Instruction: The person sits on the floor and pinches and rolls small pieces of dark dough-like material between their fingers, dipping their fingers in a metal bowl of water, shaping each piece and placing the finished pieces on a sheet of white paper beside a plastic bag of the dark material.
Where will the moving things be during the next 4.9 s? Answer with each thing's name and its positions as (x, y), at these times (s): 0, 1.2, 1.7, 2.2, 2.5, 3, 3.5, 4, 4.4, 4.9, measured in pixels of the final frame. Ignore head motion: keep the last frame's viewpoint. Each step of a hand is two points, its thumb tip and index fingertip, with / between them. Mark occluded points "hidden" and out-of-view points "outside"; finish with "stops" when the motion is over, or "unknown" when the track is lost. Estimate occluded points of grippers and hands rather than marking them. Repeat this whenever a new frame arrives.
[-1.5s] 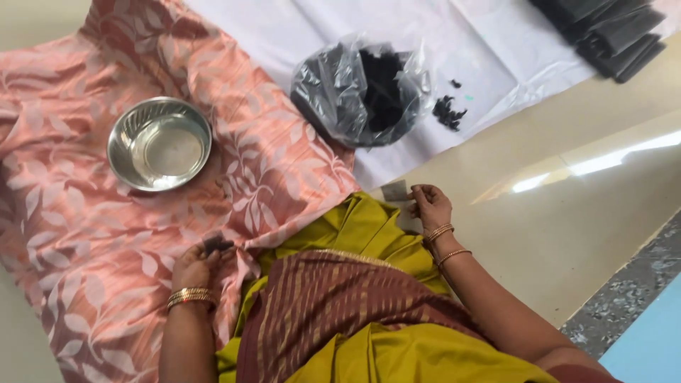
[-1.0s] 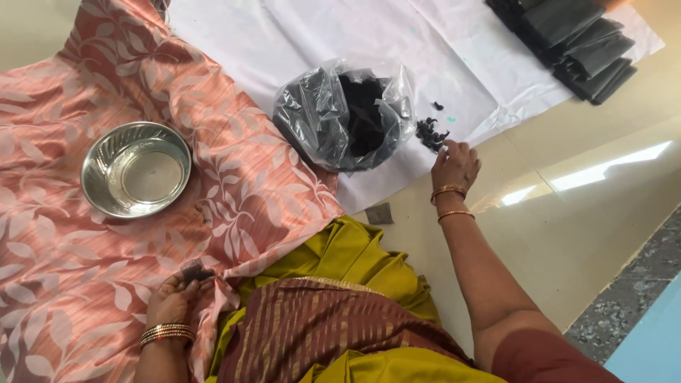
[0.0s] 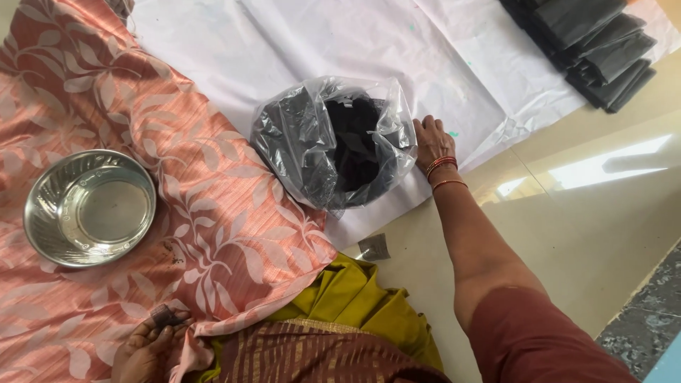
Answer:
pile of small black shaped pieces: hidden (446, 132) (444, 116) (439, 122) (450, 122) stops
right hand: (414, 144)/(415, 123) (464, 99)/(463, 110) (424, 158)/(434, 147) (459, 138)/(457, 129) (436, 152)/(422, 135) (400, 155)/(426, 130) (399, 152)/(399, 136) (441, 165)/(435, 148) (428, 147)/(420, 146) (431, 144)/(427, 140)

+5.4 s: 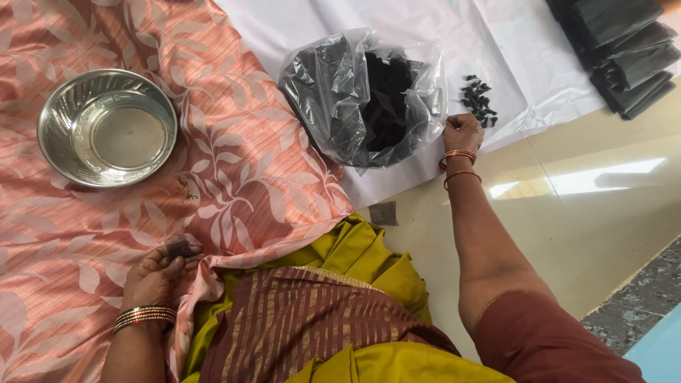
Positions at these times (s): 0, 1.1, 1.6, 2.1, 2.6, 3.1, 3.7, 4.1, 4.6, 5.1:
small dark sheer square piece: (180, 247) (177, 248) (180, 245) (189, 232) (205, 228) (206, 227) (200, 231) (198, 232) (204, 227) (208, 226)
left hand: (181, 256)/(185, 244) (179, 259)/(183, 245) (181, 256)/(186, 244) (192, 240)/(193, 226) (206, 236)/(206, 220) (208, 237)/(209, 222) (201, 240)/(204, 225) (200, 241)/(201, 228) (204, 234)/(207, 220) (208, 234)/(209, 220)
right hand: (449, 121)/(450, 121) (455, 118)/(450, 114) (473, 115)/(470, 115) (438, 140)/(438, 142) (184, 220)/(177, 218) (194, 230)/(188, 225) (428, 196)/(438, 189) (425, 205)/(440, 193) (429, 205)/(433, 196) (229, 196)/(208, 176)

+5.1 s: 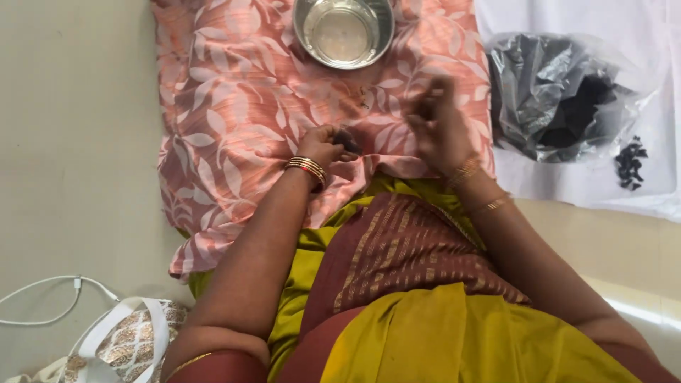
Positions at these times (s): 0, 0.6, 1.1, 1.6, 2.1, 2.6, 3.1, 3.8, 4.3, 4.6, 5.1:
small dark sheer square piece: (346, 139) (355, 136) (359, 136) (359, 136) (362, 137) (366, 138) stops
left hand: (342, 146)/(349, 135) (347, 143)/(356, 130) (351, 144)/(360, 132) (352, 143)/(361, 132) (357, 143)/(365, 132) stops
right hand: (419, 116)/(432, 87) (397, 98)/(389, 94) (382, 119)/(376, 116) (377, 100)/(370, 87) (384, 95)/(379, 88) (387, 110)/(380, 104) (387, 107)/(384, 105) (399, 87)/(385, 84) (384, 104)/(375, 94) (381, 103)/(376, 93) (378, 101)/(375, 93)

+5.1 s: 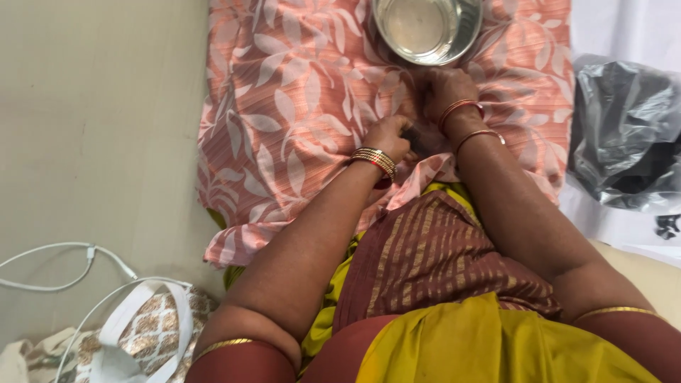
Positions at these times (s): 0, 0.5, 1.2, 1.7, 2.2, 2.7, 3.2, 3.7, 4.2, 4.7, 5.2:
right hand: (426, 97)/(425, 87) (446, 88)/(458, 72) (447, 106)/(455, 93) (439, 103)/(432, 85) (445, 85)/(452, 70) (434, 95)/(439, 78) (437, 93)/(449, 66) (452, 84)/(464, 61) (427, 120)/(443, 97) (456, 90)/(455, 78) (434, 101)/(433, 83)

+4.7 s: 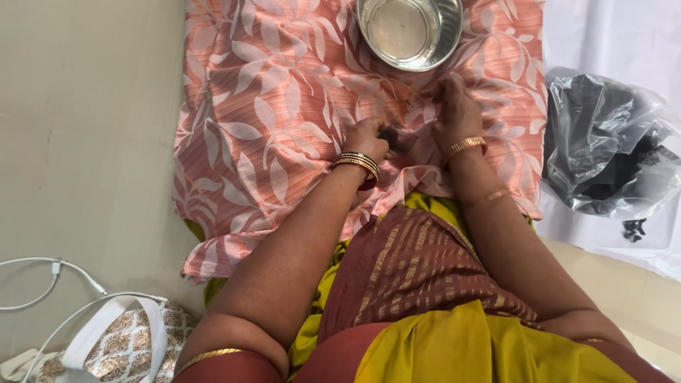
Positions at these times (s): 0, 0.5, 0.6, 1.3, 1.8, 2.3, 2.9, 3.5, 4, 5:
small dark sheer square piece: (393, 137) (396, 137) (396, 136) (393, 134) (398, 136) (391, 139) (384, 135) (382, 132) (376, 127) (377, 134)
left hand: (382, 143)/(391, 131) (382, 144)/(391, 129) (382, 143)/(391, 127) (383, 142)/(394, 129) (386, 142)/(392, 129) (378, 144)/(387, 129) (375, 140)/(382, 130) (379, 128)/(379, 120) (362, 127)/(364, 118) (369, 130)/(368, 127)
right hand: (432, 100)/(431, 89) (411, 110)/(411, 93) (413, 110)/(414, 92) (415, 100)/(419, 70) (433, 116)/(446, 99) (403, 132)/(411, 117) (399, 135)/(398, 124) (394, 136)/(395, 131) (390, 133)/(390, 127) (388, 140)/(390, 130)

